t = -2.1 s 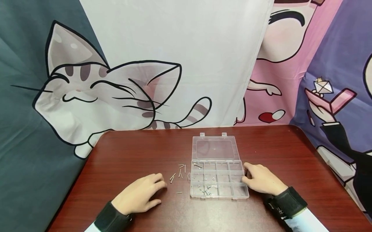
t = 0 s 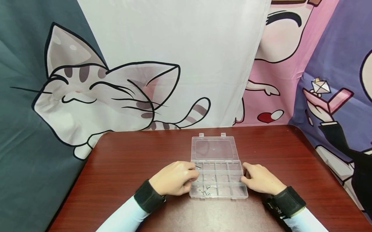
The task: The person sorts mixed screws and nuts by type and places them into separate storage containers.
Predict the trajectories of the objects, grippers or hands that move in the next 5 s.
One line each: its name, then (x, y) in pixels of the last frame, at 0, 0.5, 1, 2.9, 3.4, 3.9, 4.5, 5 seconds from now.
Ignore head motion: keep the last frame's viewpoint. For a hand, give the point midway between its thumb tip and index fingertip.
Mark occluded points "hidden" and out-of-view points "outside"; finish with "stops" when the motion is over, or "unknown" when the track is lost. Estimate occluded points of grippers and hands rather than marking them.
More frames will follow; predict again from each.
left hand: (184, 180) (202, 175) (204, 175) (173, 194) (172, 195) (192, 186) (221, 188) (224, 190)

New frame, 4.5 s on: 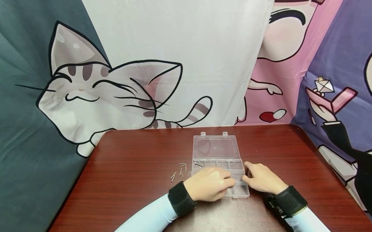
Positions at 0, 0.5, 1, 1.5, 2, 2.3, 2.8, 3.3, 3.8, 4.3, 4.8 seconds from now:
left hand: (223, 186) (226, 189) (225, 195) (194, 184) (179, 178) (178, 177) (178, 175) (177, 176) (198, 177) (221, 183) (230, 190)

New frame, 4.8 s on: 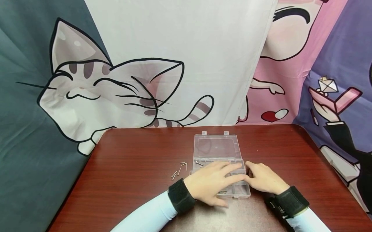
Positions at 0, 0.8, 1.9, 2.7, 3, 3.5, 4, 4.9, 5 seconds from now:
left hand: (231, 190) (199, 168) (179, 163) (182, 160) (197, 165) (218, 176) (228, 186) (198, 162) (193, 159)

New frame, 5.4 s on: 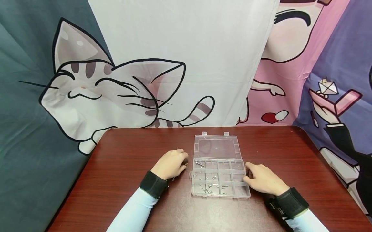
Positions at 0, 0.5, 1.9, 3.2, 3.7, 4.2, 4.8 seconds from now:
left hand: (181, 163) (180, 162) (224, 180) (208, 171) (177, 173) (170, 173) (169, 171)

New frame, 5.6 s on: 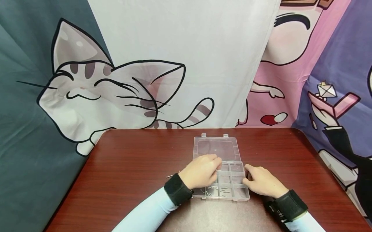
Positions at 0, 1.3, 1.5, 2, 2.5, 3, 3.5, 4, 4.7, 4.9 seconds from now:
left hand: (211, 170) (193, 172) (182, 173) (166, 174) (166, 176) (165, 175) (169, 171) (190, 168) (219, 174) (221, 174)

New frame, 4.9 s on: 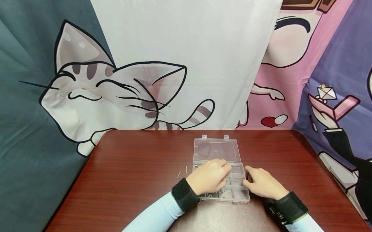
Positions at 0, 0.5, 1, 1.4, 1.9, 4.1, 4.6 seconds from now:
left hand: (221, 175) (224, 177) (229, 182) (214, 176) (194, 171) (189, 168) (213, 169)

